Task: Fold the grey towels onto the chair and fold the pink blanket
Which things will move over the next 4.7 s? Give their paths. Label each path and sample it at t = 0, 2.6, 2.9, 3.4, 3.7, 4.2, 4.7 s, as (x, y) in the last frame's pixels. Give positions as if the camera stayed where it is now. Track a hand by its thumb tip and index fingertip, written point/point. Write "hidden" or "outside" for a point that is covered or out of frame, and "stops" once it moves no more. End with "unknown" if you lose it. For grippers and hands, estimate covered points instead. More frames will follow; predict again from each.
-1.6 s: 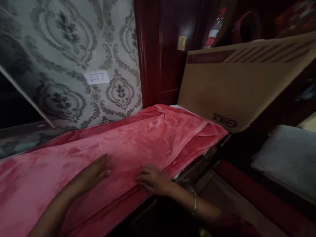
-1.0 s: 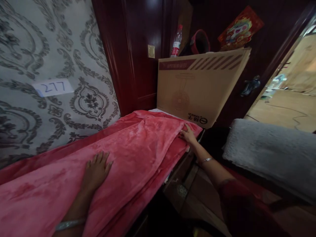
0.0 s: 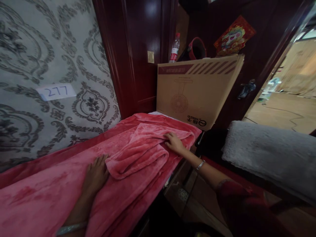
pink fleece blanket: (104, 176) (55, 221) (53, 221) outside outside outside outside
left hand: (105, 167)/(107, 156) (116, 196)/(113, 193) (108, 178)/(112, 173) (123, 208)/(115, 182) (113, 221)/(112, 206) (112, 220)/(111, 210) (114, 217)/(113, 208)
right hand: (166, 142)/(162, 136) (147, 123)/(152, 122) (138, 130)/(135, 124) (128, 168)/(124, 167) (125, 195)/(126, 197) (124, 215)/(115, 223) (125, 226)/(115, 225)

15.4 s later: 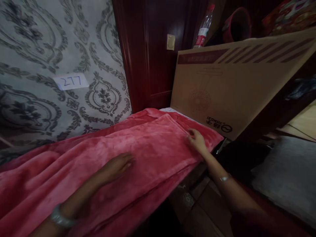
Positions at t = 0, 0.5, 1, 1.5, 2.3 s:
pink fleece blanket: (104, 165) (113, 156) (116, 153) (121, 155) (125, 159)
left hand: (132, 158)/(136, 152) (144, 148)/(145, 139) (144, 148)/(145, 139) (128, 142)/(126, 135) (132, 138)/(128, 133)
right hand: (187, 136)/(186, 131) (166, 117)/(166, 118) (167, 116)/(168, 116) (172, 117)/(173, 119) unknown

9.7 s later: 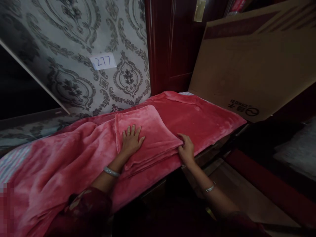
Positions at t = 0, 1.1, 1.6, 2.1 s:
pink fleece blanket: (101, 153) (113, 137) (152, 129) (149, 136)
left hand: (143, 137)/(140, 127) (149, 102)/(147, 102) (167, 84)/(165, 83) (160, 100)/(160, 95)
right hand: (177, 147)/(174, 135) (177, 148)/(173, 136) (217, 117)/(210, 110) (215, 124)/(210, 120)

